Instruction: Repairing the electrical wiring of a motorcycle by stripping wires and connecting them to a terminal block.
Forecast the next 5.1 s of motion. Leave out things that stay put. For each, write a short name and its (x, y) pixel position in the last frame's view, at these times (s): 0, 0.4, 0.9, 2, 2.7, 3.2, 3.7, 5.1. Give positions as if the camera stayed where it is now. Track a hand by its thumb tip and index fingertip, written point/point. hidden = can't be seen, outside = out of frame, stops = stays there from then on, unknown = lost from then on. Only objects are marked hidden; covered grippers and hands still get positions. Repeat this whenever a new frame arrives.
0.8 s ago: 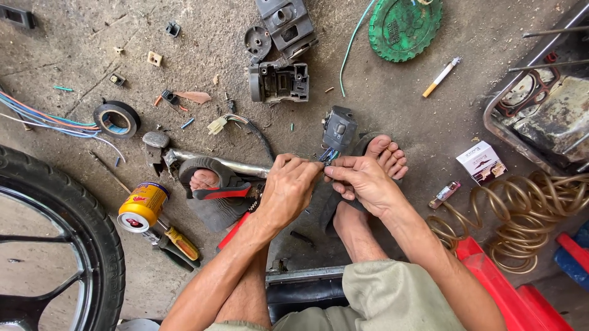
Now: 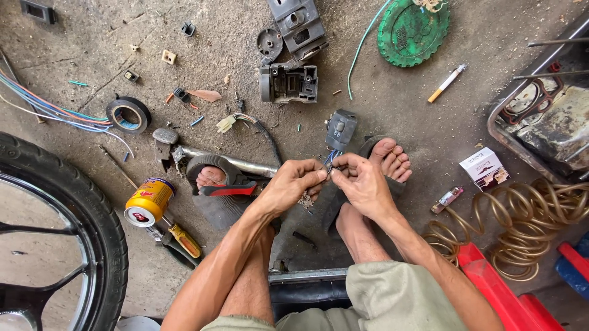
grey handlebar switch with wire harness: (341, 131) (335, 137) (336, 137) (337, 137) (333, 128) (322, 130) (324, 132) (319, 137)
left hand: (326, 174)/(327, 183) (330, 181)/(329, 178) (322, 186)/(318, 175) (315, 191)/(324, 189) (315, 175)/(319, 180) (317, 179)/(320, 186) (322, 180)/(316, 174) (309, 173)/(308, 172)
right hand: (330, 169)/(330, 164) (337, 184)/(336, 164) (334, 161)/(326, 161) (324, 162)/(320, 164) (320, 172)/(322, 157) (323, 171)/(318, 160) (323, 176)/(322, 161) (311, 182)/(311, 166)

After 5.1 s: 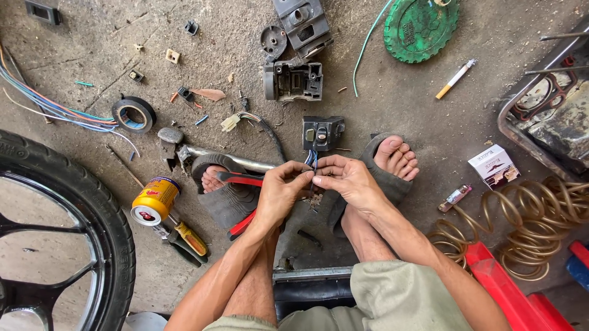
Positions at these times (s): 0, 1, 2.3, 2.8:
red and black handled pliers: (254, 184) (254, 184) (254, 184) (271, 184)
left hand: (313, 171)/(312, 169) (312, 164)/(305, 152) (279, 149)/(282, 151) (266, 155)/(267, 165)
right hand: (315, 180)/(315, 164) (319, 177)/(322, 167) (320, 179)/(320, 180) (315, 186)/(316, 176)

